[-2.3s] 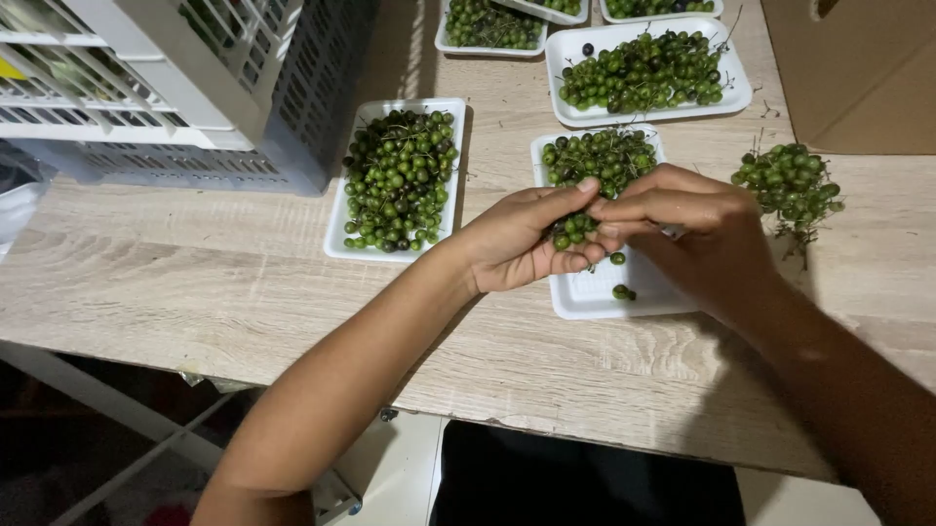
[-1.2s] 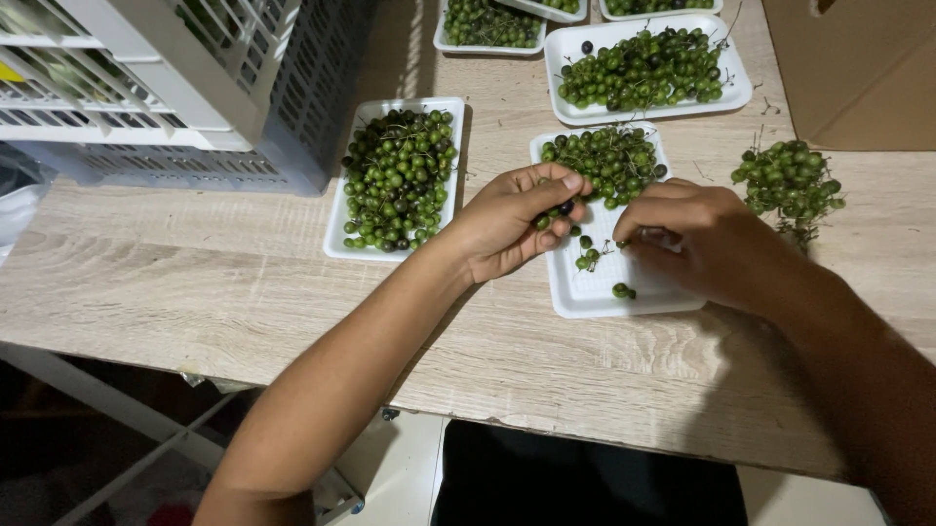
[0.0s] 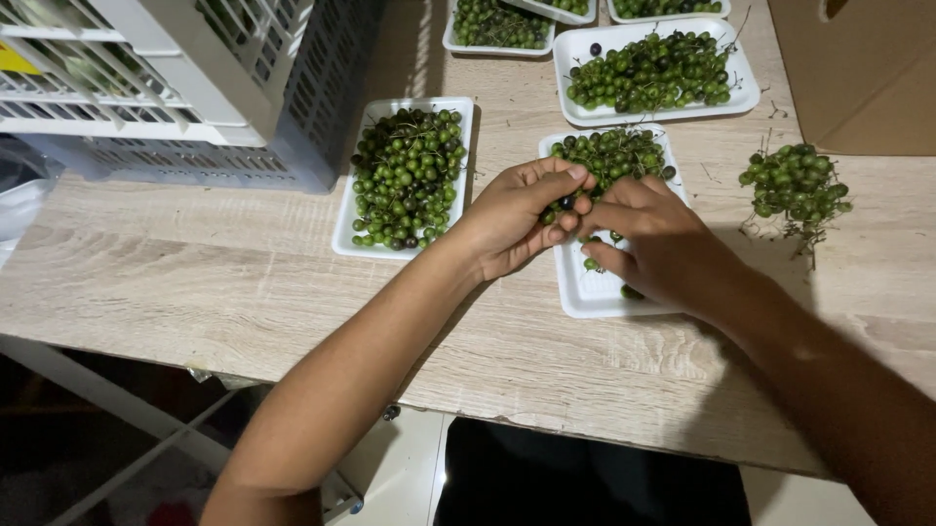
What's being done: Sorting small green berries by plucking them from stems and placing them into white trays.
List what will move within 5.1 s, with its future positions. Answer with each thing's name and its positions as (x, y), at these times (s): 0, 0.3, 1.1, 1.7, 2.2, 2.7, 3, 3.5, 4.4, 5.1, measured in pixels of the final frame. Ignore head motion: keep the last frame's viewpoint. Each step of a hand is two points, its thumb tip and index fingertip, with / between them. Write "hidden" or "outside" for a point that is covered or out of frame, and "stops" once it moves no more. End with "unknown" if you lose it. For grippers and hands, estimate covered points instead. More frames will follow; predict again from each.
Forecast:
handful of green and dark berries: (559, 207) (556, 204) (576, 221) (561, 211) (562, 214) (562, 215) (560, 214) (566, 207) (561, 204) (559, 208)
single green berry: hidden hidden (604, 244) (604, 244) (604, 244) (612, 240) (628, 220) hidden hidden hidden
left hand: (581, 169)/(588, 181) (574, 166)/(581, 178) (601, 197)/(605, 198) (588, 188)/(590, 184) (589, 190)/(594, 186) (589, 190)/(594, 186) (588, 189)/(592, 187) (589, 179)/(589, 193) (580, 171)/(582, 191) (577, 167)/(581, 188)
right hand: (591, 248)/(592, 236) (595, 252)/(588, 242) (617, 208)/(627, 199) (630, 247)/(618, 233) (642, 248)/(607, 218) (627, 250)/(622, 239) (647, 232)/(635, 220) (674, 222)/(660, 219) (840, 159)/(818, 145) (631, 234)/(629, 217)

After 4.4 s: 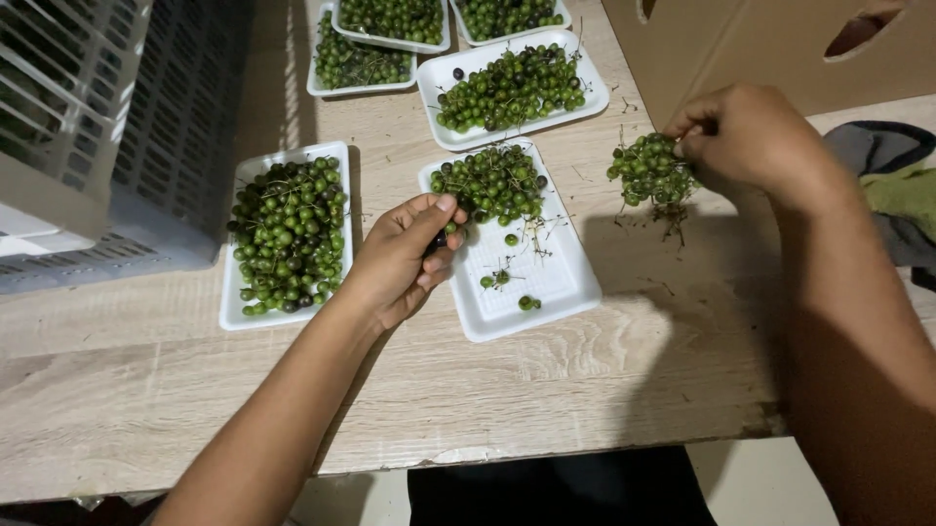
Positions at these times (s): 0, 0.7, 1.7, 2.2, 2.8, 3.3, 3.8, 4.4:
small green berry sprig: (494, 279) (494, 279) (494, 279) (494, 279) (494, 279) (491, 280) (491, 272) (493, 240)
right hand: (684, 144)/(665, 133) (522, 246)/(518, 231) (673, 138)/(670, 131) (652, 135)/(641, 133) (510, 282)/(495, 282) (515, 285)/(500, 274) (509, 282)/(494, 271) (517, 252)/(501, 239)

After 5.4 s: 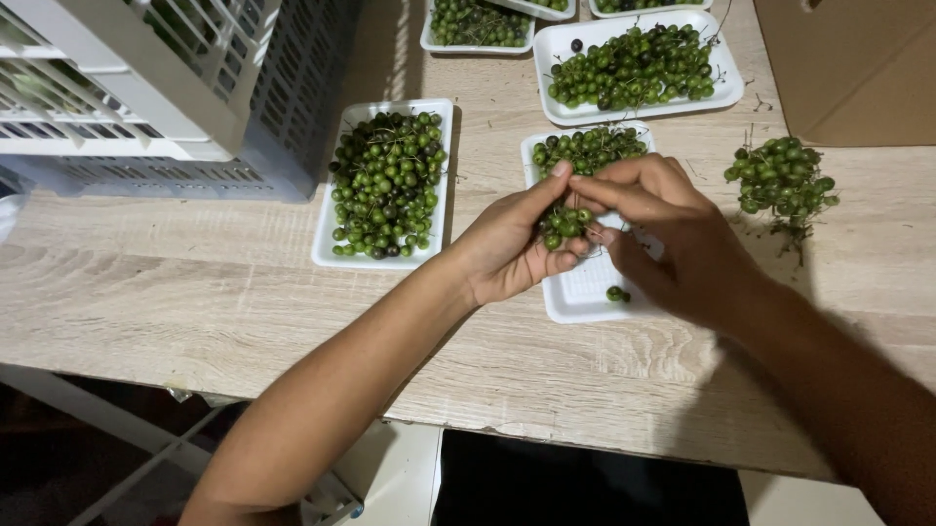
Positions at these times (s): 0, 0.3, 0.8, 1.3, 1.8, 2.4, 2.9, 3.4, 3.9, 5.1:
handful of green and dark berries: (565, 225) (558, 217) (556, 216) (556, 217) (555, 216) (557, 217) (556, 214) (553, 213) (539, 178) hidden
left hand: (571, 168)/(604, 206) (570, 176)/(592, 194) (569, 176)/(587, 193) (570, 174)/(586, 196) (570, 174)/(585, 194) (571, 178)/(587, 195) (566, 177)/(587, 197) (561, 172)/(585, 193) (555, 146)/(559, 148) outside/(634, 6)
right hand: (611, 233)/(580, 178) (643, 240)/(625, 243) (641, 285)/(639, 287) (633, 307)/(638, 307) (648, 266)/(636, 263) (645, 254)/(639, 267) (820, 153)/(820, 157) (842, 169)/(813, 161) (781, 148)/(752, 139) (772, 158)/(753, 161)

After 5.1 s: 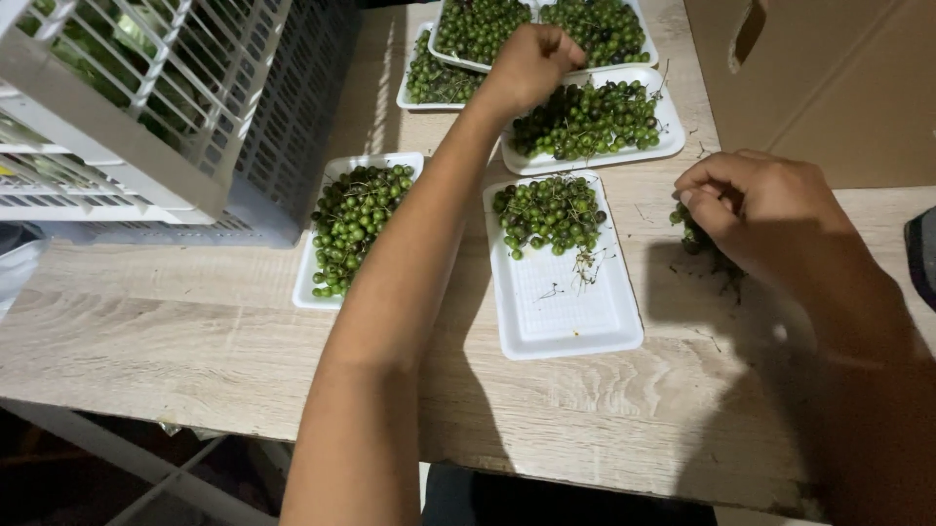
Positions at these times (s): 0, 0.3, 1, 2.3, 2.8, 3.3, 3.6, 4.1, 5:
small handful of green berries: hidden hidden hidden hidden (580, 269) (557, 259) (547, 266) (506, 223) (509, 224)
left hand: (574, 51)/(584, 61) (592, 108)/(602, 99) (567, 156)/(577, 148) (517, 189)/(535, 200) (531, 197)/(553, 214) (542, 201)/(588, 243) (540, 203)/(587, 246) (504, 181)/(547, 204) (510, 183)/(549, 207)
right hand: (691, 200)/(678, 202) (686, 202)/(674, 209) (617, 263)/(587, 235) (597, 255)/(594, 252) (578, 287)/(572, 275) (586, 254)/(558, 217) (573, 247)/(559, 237) (618, 245)/(594, 229) (624, 248)/(598, 242)

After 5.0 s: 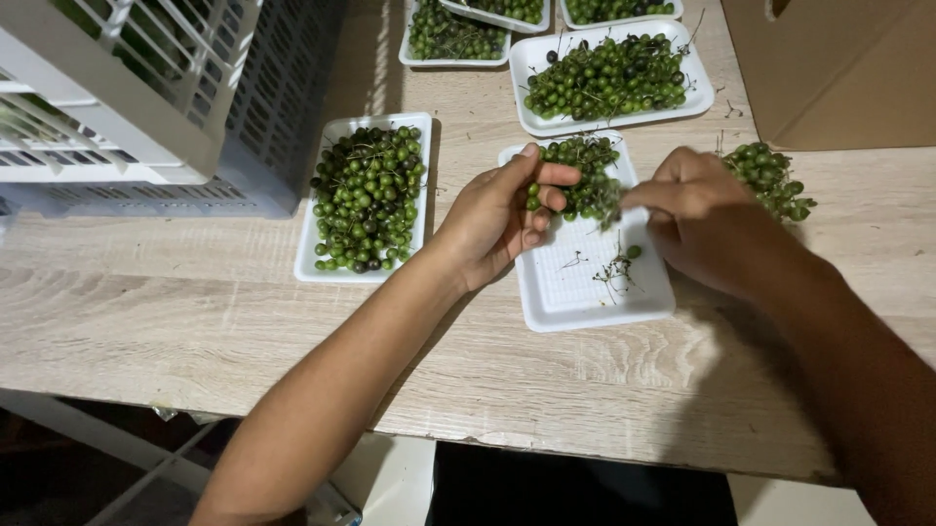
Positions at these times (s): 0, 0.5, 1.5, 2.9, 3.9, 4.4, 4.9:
small handful of green berries: (532, 196) (533, 198) (532, 198) (531, 204) (552, 216) (535, 196) (550, 217)
left hand: (535, 150)/(577, 176) (537, 152)/(576, 179) (539, 153)/(578, 180) (549, 165)/(578, 184) (564, 170)/(601, 204) (544, 160)/(572, 183) (568, 189)/(592, 209)
right hand: (654, 221)/(625, 216) (641, 224)/(616, 191) (621, 230)/(614, 239) (648, 222)/(644, 229) (608, 214)/(612, 208) (583, 293)/(567, 253) (610, 222)/(601, 225)

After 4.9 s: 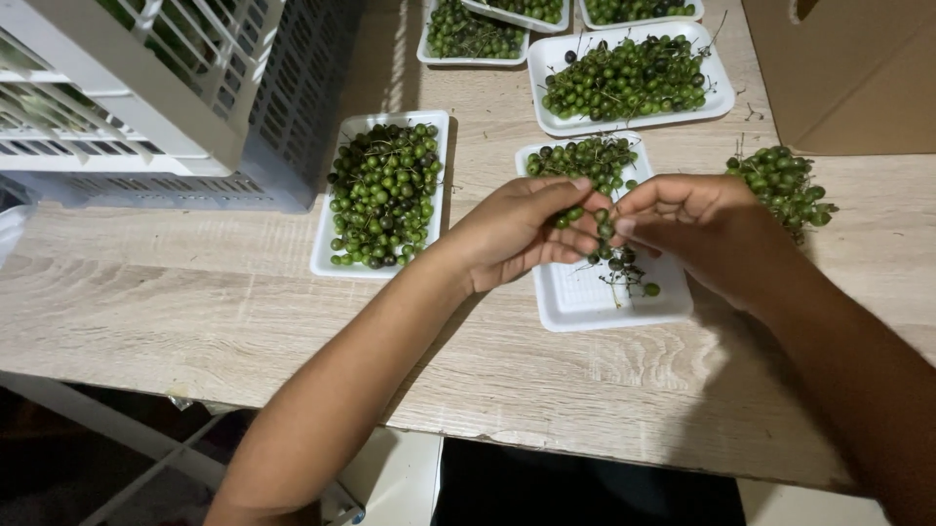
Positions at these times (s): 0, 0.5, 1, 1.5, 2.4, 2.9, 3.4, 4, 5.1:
small handful of green berries: (567, 216) (583, 225) (553, 204) (554, 207) (561, 208) (577, 213) (557, 200) (560, 208) (582, 229)
left hand: (587, 189)/(610, 209) (595, 200)/(617, 209) (576, 175)/(590, 183) (578, 178)/(591, 185) (600, 215)/(606, 211) (592, 192)/(605, 196) (576, 171)/(586, 175) (584, 183)/(597, 186) (591, 173)/(622, 206)
right hand: (628, 223)/(620, 225) (623, 226)/(610, 212) (621, 265)/(604, 256) (601, 291)/(590, 273) (626, 227)/(614, 203) (631, 221)/(615, 202) (594, 251)/(592, 240) (618, 257)/(618, 247) (618, 228)/(602, 207)

